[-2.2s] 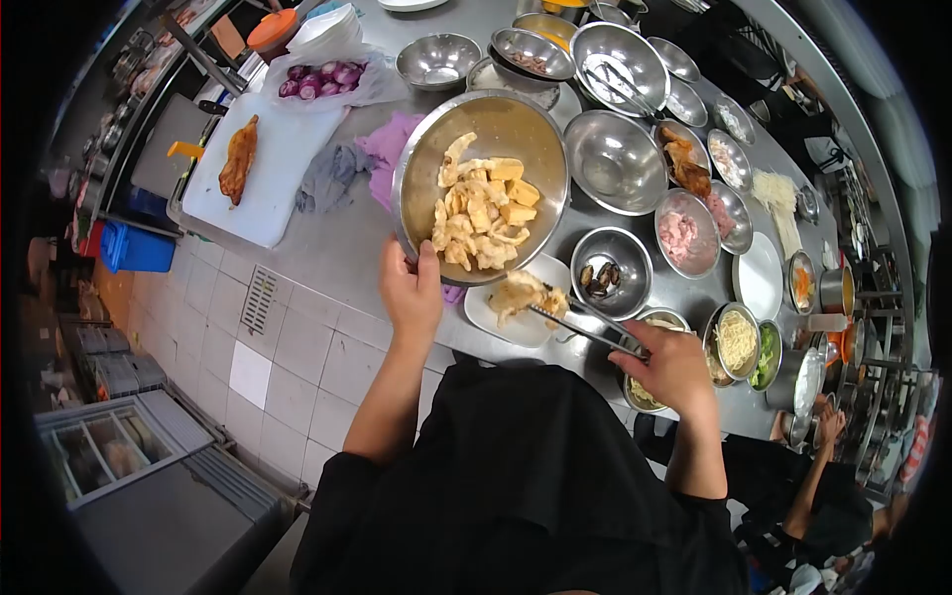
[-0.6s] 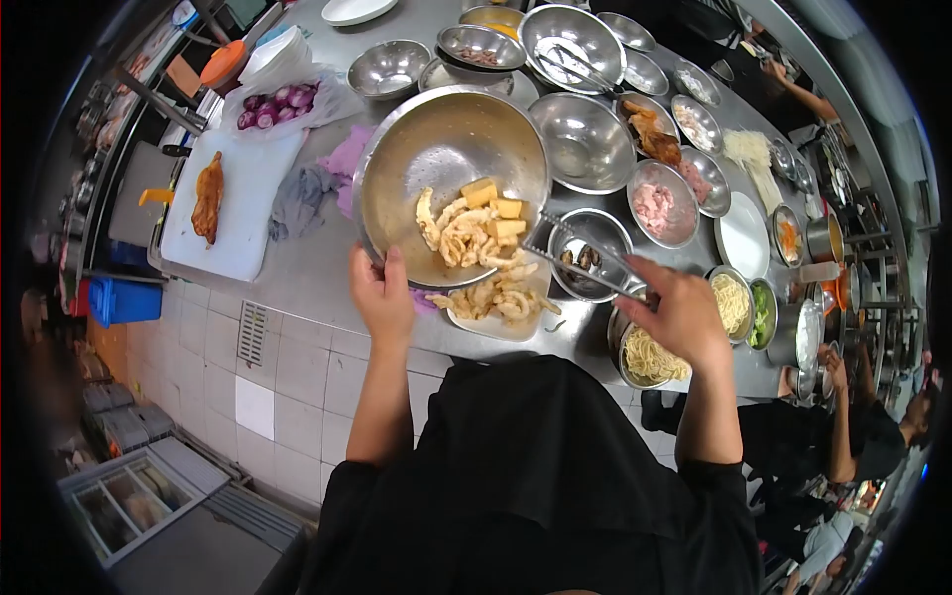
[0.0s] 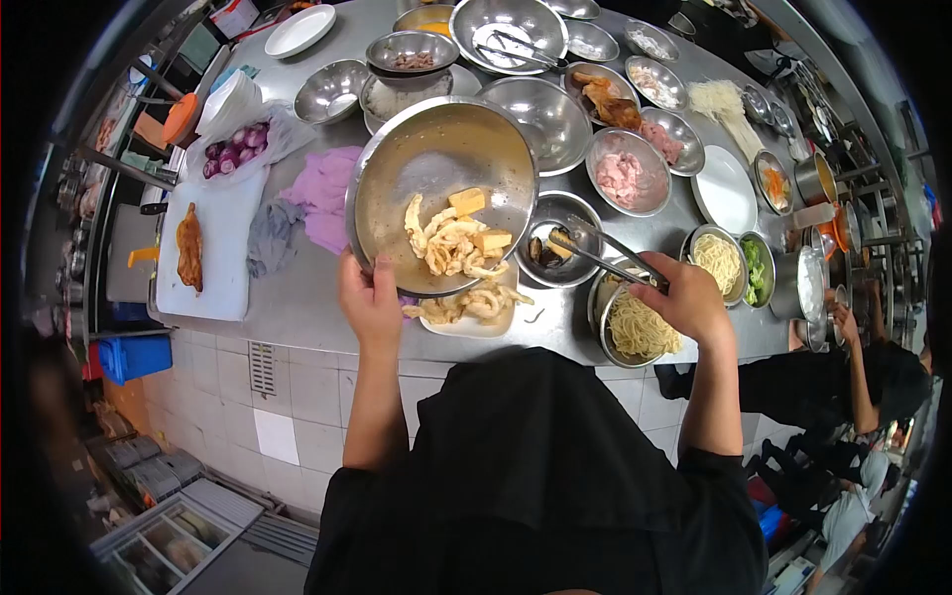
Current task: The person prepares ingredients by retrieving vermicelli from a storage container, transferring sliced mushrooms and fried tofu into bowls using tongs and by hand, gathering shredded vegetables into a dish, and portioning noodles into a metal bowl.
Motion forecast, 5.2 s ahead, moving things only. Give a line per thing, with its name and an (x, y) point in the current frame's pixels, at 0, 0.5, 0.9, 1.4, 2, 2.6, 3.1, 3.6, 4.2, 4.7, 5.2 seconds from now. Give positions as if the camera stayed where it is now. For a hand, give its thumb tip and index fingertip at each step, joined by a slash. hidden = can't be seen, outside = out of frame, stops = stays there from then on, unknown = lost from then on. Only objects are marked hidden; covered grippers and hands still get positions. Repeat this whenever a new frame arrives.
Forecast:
large steel mixing bowl: (442, 195) (456, 198) (486, 212) (441, 189) (468, 198) (491, 203) (450, 187) (490, 192) (469, 181) (463, 190) (422, 176)
metal tongs: (607, 256) (604, 257) (561, 237) (614, 250) (543, 243) (559, 250) (612, 255) (563, 241) (628, 254) (563, 236) (523, 264)
fried tofu piece: (495, 239) (555, 239) hidden hidden hidden hidden hidden hidden hidden hidden hidden
fried tofu piece: (467, 201) (482, 204) (511, 222) (552, 231) hidden hidden hidden hidden hidden hidden hidden
clump of battered fried pieces: (449, 245) (468, 246) (487, 262) (461, 239) (483, 244) (480, 238) (467, 226) (489, 237) (536, 226) (471, 226) (463, 271)
left hand: (383, 253)/(378, 243) (394, 248)/(387, 239) (406, 250)/(402, 241) (378, 245)/(376, 243) (400, 248)/(398, 246) (421, 251)/(414, 254) (395, 243)/(390, 234) (420, 243)/(415, 234) (410, 236)/(407, 232) (396, 251)/(391, 243) (338, 234)/(331, 229)
right hand: (636, 288)/(643, 258) (645, 292)/(650, 260) (603, 262)/(603, 230) (646, 279)/(653, 246) (587, 275)/(588, 241) (589, 277)/(603, 262) (641, 286)/(649, 260) (597, 264)/(603, 252) (660, 284)/(667, 261) (598, 271)/(606, 235) (559, 293)/(565, 259)

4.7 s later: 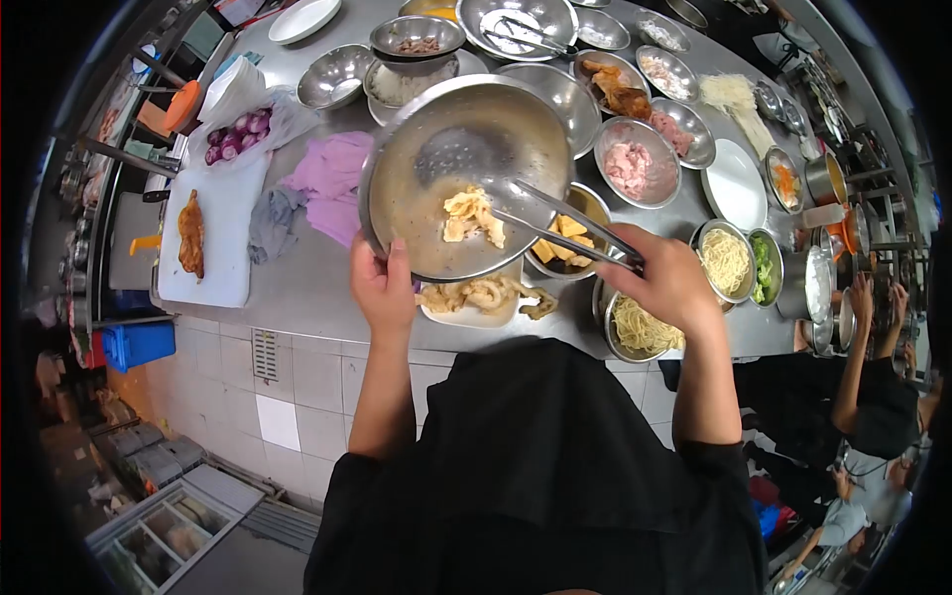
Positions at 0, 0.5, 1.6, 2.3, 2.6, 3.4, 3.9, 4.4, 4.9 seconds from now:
large steel mixing bowl: (466, 178) (424, 163) (539, 100) stops
metal tongs: (568, 228) (528, 255) (524, 289) (598, 276) (537, 288) (557, 121) stops
white square dish: (470, 297) (470, 297) (470, 297) (470, 297) (470, 297) (485, 274) (505, 321) (577, 397) (633, 432)
bunch of battered fried strips: (473, 296) (473, 296) (473, 296) (473, 296) (473, 296) (487, 274) (507, 318) (576, 395) (630, 431)
clump of battered fried pieces: (473, 216) (465, 261) hidden hidden hidden hidden hidden hidden hidden
left hand: (396, 240)/(391, 232) (336, 223)/(329, 218) (441, 128)/(436, 130) (467, 254)/(463, 235) (479, 259)/(470, 237) (426, 242)/(426, 240) (458, 284)/(465, 273) (562, 330)/(568, 316) (563, 343)/(559, 343)
right hand: (603, 266)/(612, 228) (562, 287)/(569, 251) (572, 311)/(573, 279) (642, 303)/(639, 276) (580, 317)/(581, 283) (553, 307)/(559, 301) (533, 350)/(534, 331) (574, 429)/(585, 407) (608, 458)/(621, 441)

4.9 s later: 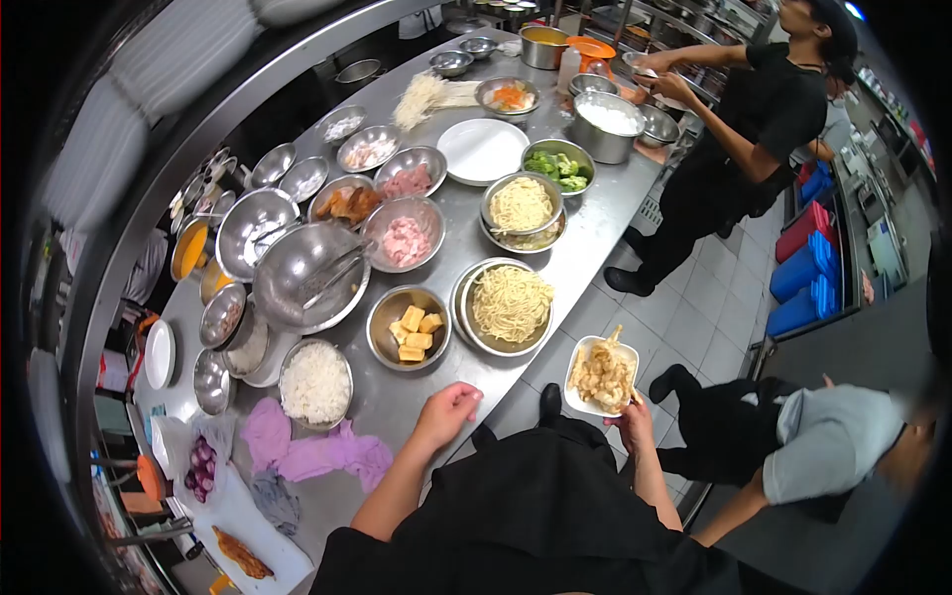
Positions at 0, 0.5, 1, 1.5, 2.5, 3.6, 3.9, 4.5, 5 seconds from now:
white square dish: (601, 375) (671, 331) (767, 303) (825, 307) (870, 227) hidden hidden hidden hidden
bunch of battered fried strips: (602, 375) (680, 327) (776, 298) (831, 303) (873, 223) hidden hidden hidden hidden
left hand: (475, 391)/(476, 392) (647, 322)/(643, 324) (600, 321)/(598, 325) (730, 260)/(725, 266) (790, 205)/(787, 207) (783, 353)/(780, 358) (773, 378)/(770, 380) (768, 432)/(768, 434) (692, 497)/(688, 499)
right hand: (622, 403)/(619, 382) (688, 352)/(685, 342) (776, 324)/(775, 318) (830, 322)/(828, 320) (873, 234)/(871, 233) (779, 222)/(776, 223) (750, 234)/(746, 236) (763, 271)/(765, 272) (762, 343)/(763, 343)

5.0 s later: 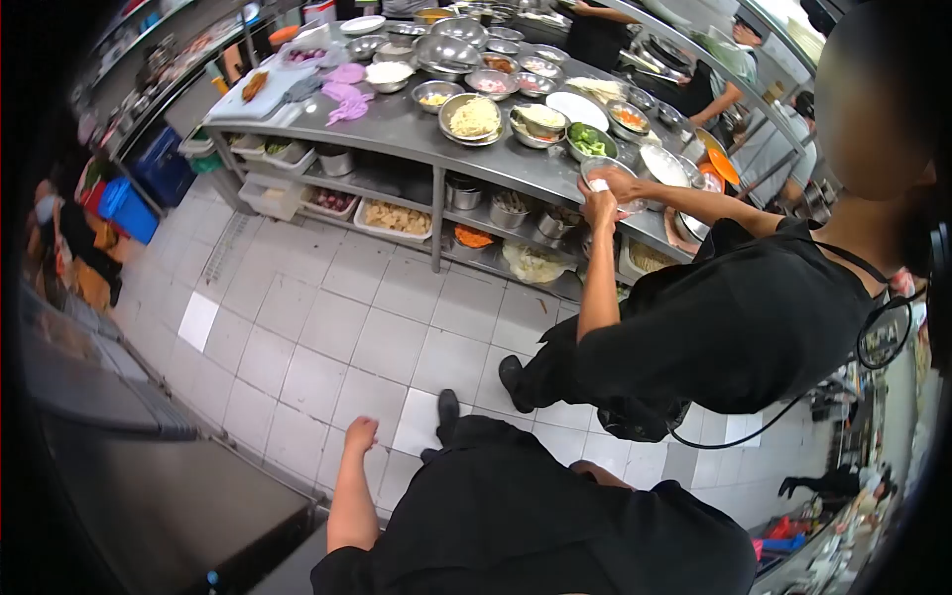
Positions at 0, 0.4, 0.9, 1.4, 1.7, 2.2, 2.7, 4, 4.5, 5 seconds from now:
shallow steel bowl of vegetables: (629, 118) (629, 118) (629, 118) (629, 118) (629, 118) (629, 118) (633, 116) (428, 284) (435, 291) (436, 295)
handful of shredded carrots: hidden hidden hidden hidden hidden hidden hidden hidden (468, 250) (443, 275)
left hand: (376, 418)/(374, 421) (336, 369)/(335, 369) (341, 320)/(339, 321) (365, 211)/(362, 216) (353, 255)/(348, 258) (400, 212)/(396, 219) (373, 240)/(368, 246) (407, 284)/(404, 287) (418, 286)/(415, 288) (419, 287)/(418, 289)
right hand: (561, 467)/(563, 473) (512, 389)/(512, 394) (491, 237)/(490, 237) (697, 100)/(697, 104) (701, 214)/(704, 219) (670, 197)/(683, 207) (649, 128)/(648, 134) (474, 239)/(481, 232) (465, 242)/(474, 240) (445, 273)/(447, 270)

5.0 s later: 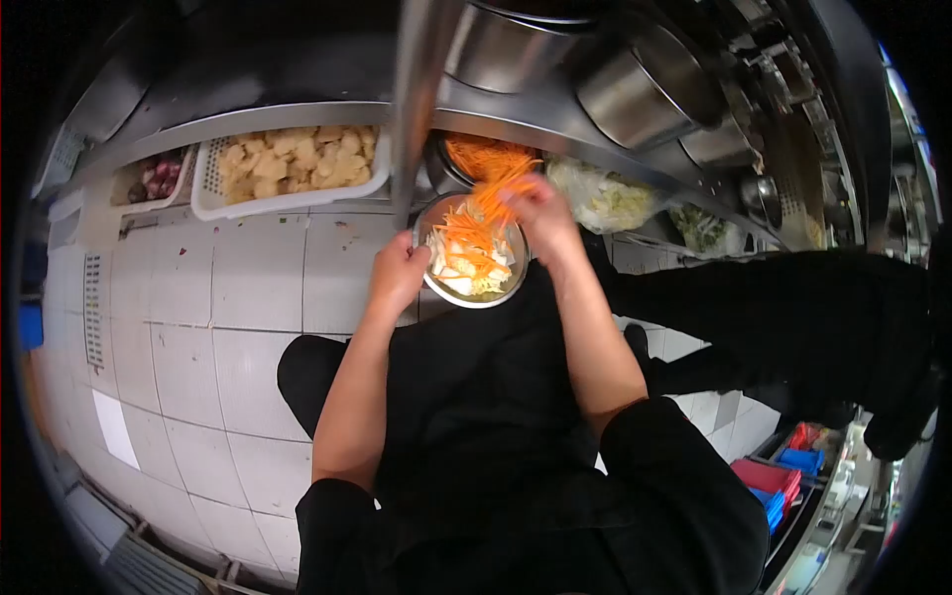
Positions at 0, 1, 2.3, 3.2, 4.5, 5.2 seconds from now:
shallow steel bowl of vegetables: (472, 251) (488, 241) (533, 249) hidden hidden outside
handful of shredded carrots: (494, 196) (486, 234) (511, 257) hidden hidden hidden
handful of cabbage leaves: hidden (622, 185) (540, 227) hidden hidden outside
left hand: (424, 246)/(419, 249) (445, 241)/(437, 249) (492, 239)/(481, 244) unknown
right hand: (500, 191)/(501, 181) (635, 136)/(647, 135) (537, 248)/(542, 209) unknown

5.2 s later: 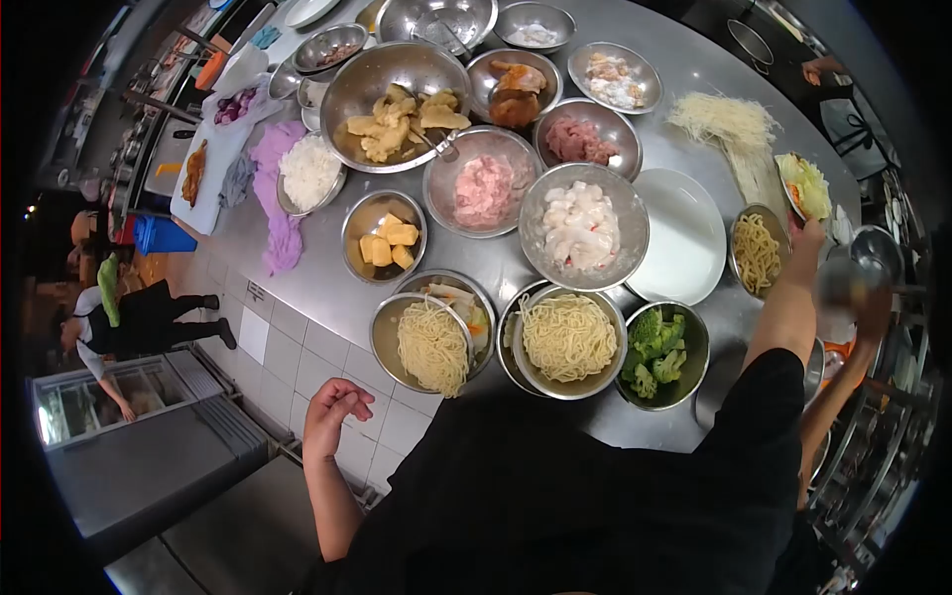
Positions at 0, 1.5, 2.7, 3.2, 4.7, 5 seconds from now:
metal tongs: (431, 140) (431, 140) (431, 140) (431, 140) (456, 91) (452, 113)
left hand: (353, 392)/(356, 388) (323, 248)/(333, 255) (309, 139)/(306, 143) (322, 127)/(307, 120) (333, 120)/(348, 124) (312, 148)/(318, 148)
right hand: (805, 198)/(801, 194) (600, 457)/(592, 459) (606, 411)/(598, 405) (603, 412)/(596, 408) (603, 410)/(587, 410) (604, 423)/(596, 417)

